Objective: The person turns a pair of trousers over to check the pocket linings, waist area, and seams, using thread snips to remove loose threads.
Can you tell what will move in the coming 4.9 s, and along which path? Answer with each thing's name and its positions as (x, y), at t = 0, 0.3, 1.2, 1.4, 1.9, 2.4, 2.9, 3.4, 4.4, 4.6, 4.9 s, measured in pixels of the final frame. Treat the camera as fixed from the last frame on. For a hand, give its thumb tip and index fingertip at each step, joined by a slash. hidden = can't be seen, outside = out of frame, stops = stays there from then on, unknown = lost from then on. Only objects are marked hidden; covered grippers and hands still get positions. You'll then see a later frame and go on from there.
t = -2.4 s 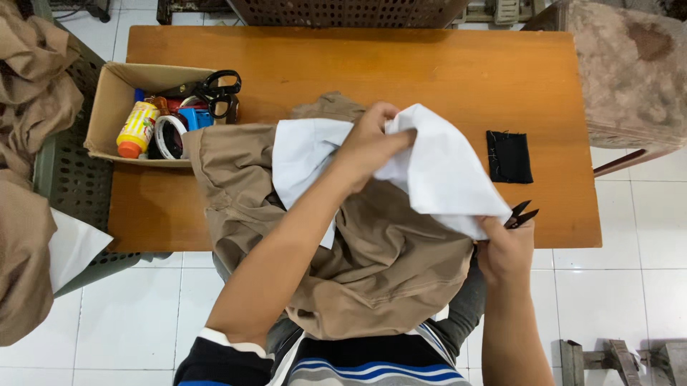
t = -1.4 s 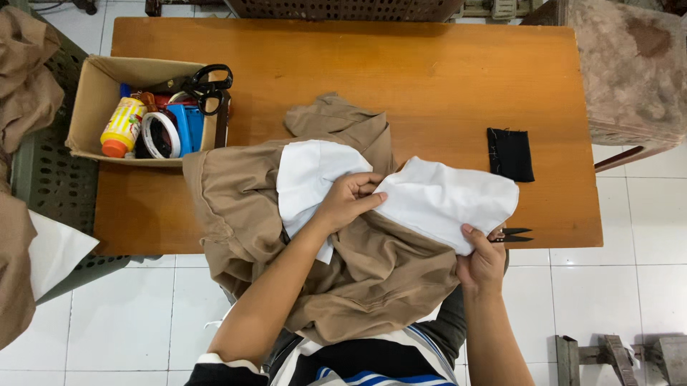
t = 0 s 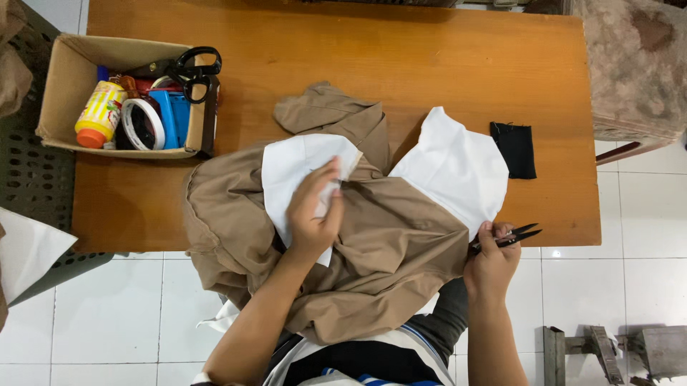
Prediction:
brown trousers with white pocket linings: (346, 212) (342, 213) (376, 232) (361, 214) (363, 204) (356, 210) (363, 219) (354, 211) (340, 193) (359, 191) (357, 183)
black thread snips: (509, 238) (507, 239) (628, 227) (545, 164) (427, 264) (542, 251) (586, 204) (400, 337) (575, 245) (501, 185) (562, 224)
left hand: (339, 187)/(340, 171) (301, 197)/(261, 170) (213, 191)/(203, 175) (267, 164)/(250, 151) (355, 253)/(375, 231) (310, 212)/(311, 156) (298, 226)/(295, 202) (281, 220)/(308, 193) (80, 58)/(91, 86) (222, 74)/(184, 46) (286, 237)/(257, 222)
right hand: (488, 220)/(501, 237) (467, 223)/(492, 239) (610, 191)/(622, 228) (520, 157)/(537, 173) (387, 290)/(416, 268) (494, 226)/(523, 248) (523, 191)/(556, 216) (367, 323)/(397, 334) (528, 212)/(554, 241) (477, 186)/(495, 191) (545, 199)/(532, 198)

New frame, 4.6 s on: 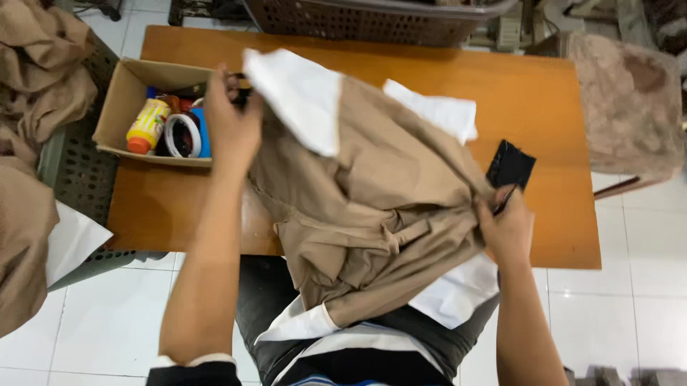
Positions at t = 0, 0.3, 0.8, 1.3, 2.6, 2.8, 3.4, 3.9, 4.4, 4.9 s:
brown trousers with white pocket linings: (370, 198) (369, 191) (360, 187) (360, 191) (356, 182) (358, 182) (369, 195) (366, 189) (363, 195) (370, 179)
black thread snips: (503, 200) (560, 238) (490, 283) (543, 280) (486, 283) (465, 282) (510, 278) (514, 273) (510, 279) (500, 273)
left hand: (257, 89)/(228, 64) (301, 236)/(276, 221) (290, 237)/(255, 230) (353, 193)/(354, 194) (342, 225)/(342, 213) (336, 224)/(337, 212) (334, 262)/(303, 223) (367, 272)/(355, 255) (306, 246)/(308, 248) (428, 226)/(444, 202)
right hand: (480, 201)/(497, 206) (544, 214)/(532, 213) (455, 282)/(471, 279) (507, 259)/(526, 283) (456, 264)/(472, 277) (435, 275)/(450, 291) (475, 251)/(495, 278) (479, 251)/(496, 276) (475, 262)/(493, 284) (474, 252)/(485, 274)

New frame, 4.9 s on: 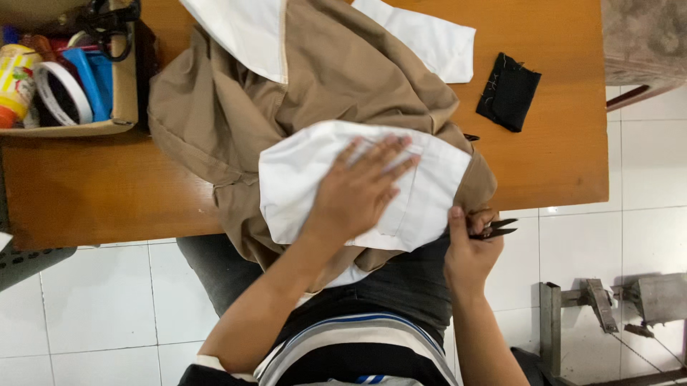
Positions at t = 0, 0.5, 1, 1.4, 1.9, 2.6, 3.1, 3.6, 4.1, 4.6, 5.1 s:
black thread snips: (492, 229) (445, 240) (412, 228) (437, 222) (397, 232) (406, 233) (397, 226) (396, 223) (424, 230) (419, 237) (431, 239)
left hand: (404, 187)/(421, 154) (379, 148)/(393, 112) (377, 149)/(389, 113) (376, 150)/(388, 114) (377, 151)/(387, 115) (391, 178)/(391, 122) (390, 177)/(392, 122) (389, 178)/(392, 122) (388, 178)/(390, 122) (383, 173)/(389, 146) (392, 214)/(379, 221)
right hand: (461, 208)/(475, 232) (404, 210)/(427, 241) (396, 204)/(407, 229) (409, 211)/(426, 230) (389, 209)/(398, 228) (403, 237)/(394, 248) (397, 230)/(388, 241) (395, 227)/(386, 237) (426, 227)/(414, 231) (407, 236)/(410, 226) (428, 239)/(422, 219)

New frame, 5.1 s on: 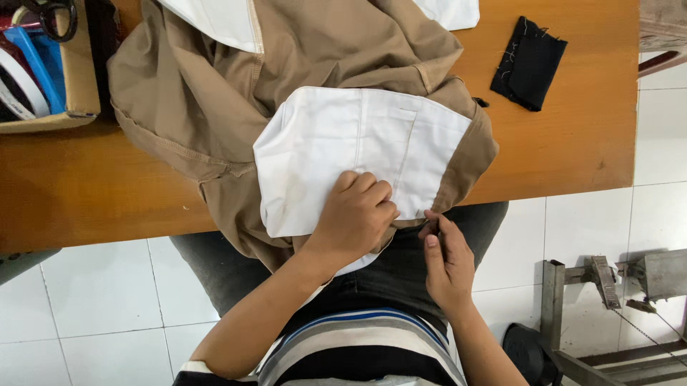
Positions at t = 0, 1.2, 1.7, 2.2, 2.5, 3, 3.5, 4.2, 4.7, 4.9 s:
brown trousers with white pocket linings: (317, 123) (316, 123) (315, 125) (317, 126) (318, 126) (325, 127) (324, 132) (315, 139) stops
black thread snips: (439, 234) (407, 222) (406, 223) (420, 224) (450, 234) (406, 270) (456, 296) (402, 289) (395, 290) (393, 288)
left hand: (397, 207)/(382, 214) (398, 198)/(386, 204) (397, 199)/(387, 203) (386, 190)/(382, 199) (382, 246)/(355, 241) (399, 285)/(390, 245) (359, 263)/(355, 227) (359, 279)/(367, 258) (360, 279)/(359, 297) (360, 280)/(367, 278)
right hand: (436, 234)/(429, 211) (398, 221)/(405, 211) (396, 220)/(402, 211) (406, 219)/(416, 208) (421, 225)/(437, 208) (411, 234)/(400, 231) (461, 337)/(440, 259) (396, 302)/(405, 278) (392, 297)/(401, 280) (391, 295)/(398, 280)

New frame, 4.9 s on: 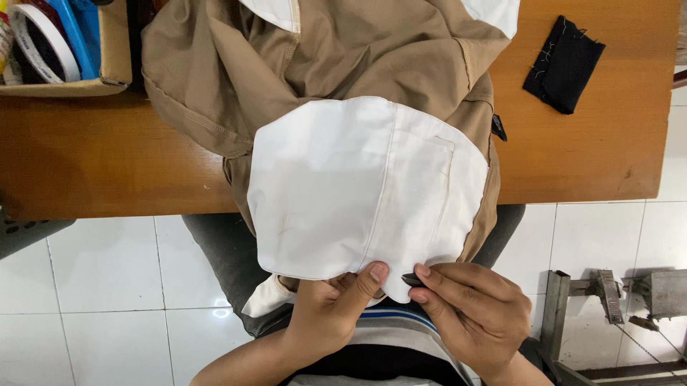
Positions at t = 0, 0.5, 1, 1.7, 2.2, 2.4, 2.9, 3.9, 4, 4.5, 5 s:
black thread snips: (416, 280) (432, 286) (419, 278) (419, 277) (414, 278) (413, 278) (420, 281) (478, 236) (472, 256) (490, 269) (520, 249)
left hand: (385, 269)/(390, 267) (385, 268)/(386, 272) (385, 266)/(379, 274) (385, 264)/(387, 258) (380, 260)/(384, 247) (380, 259)/(384, 249) (379, 260)/(384, 255) (381, 250)/(378, 231) (373, 240)/(364, 196) (383, 256)/(371, 218) (369, 230)/(365, 207)
right hand: (413, 287)/(423, 271) (419, 296)/(431, 266) (413, 286)/(427, 269) (417, 287)/(423, 271) (412, 288)/(421, 269) (410, 287)/(419, 269) (407, 290)/(420, 267) (399, 266)/(449, 217) (429, 247)/(449, 218) (438, 279)/(466, 239) (470, 214)/(511, 233)

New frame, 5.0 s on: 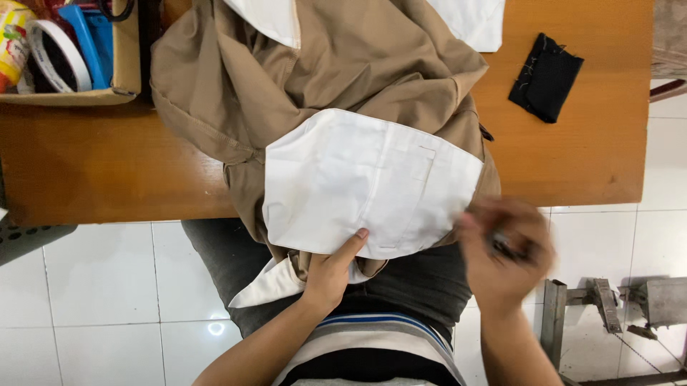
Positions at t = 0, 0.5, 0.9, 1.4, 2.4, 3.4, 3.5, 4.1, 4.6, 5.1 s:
black thread snips: (507, 247) (473, 178) (469, 157) (503, 147) (439, 167) (503, 223) (479, 221) (485, 224) (492, 235) (551, 172)
left hand: (364, 232)/(360, 211) (363, 235)/(353, 206) (361, 233)/(354, 209) (362, 229)/(349, 204) (347, 218)/(312, 198) (294, 171)/(270, 153) (285, 167)/(274, 160) (284, 213)/(286, 215) (280, 224)/(271, 233) (337, 313)/(324, 276)
right hand: (460, 215)/(498, 232) (445, 163)/(470, 183) (421, 160)/(457, 146) (476, 121)/(497, 159) (410, 156)/(447, 161) (495, 191)/(497, 230) (451, 196)/(470, 222) (462, 202)/(473, 234) (457, 228)/(490, 242) (502, 148)/(533, 180)

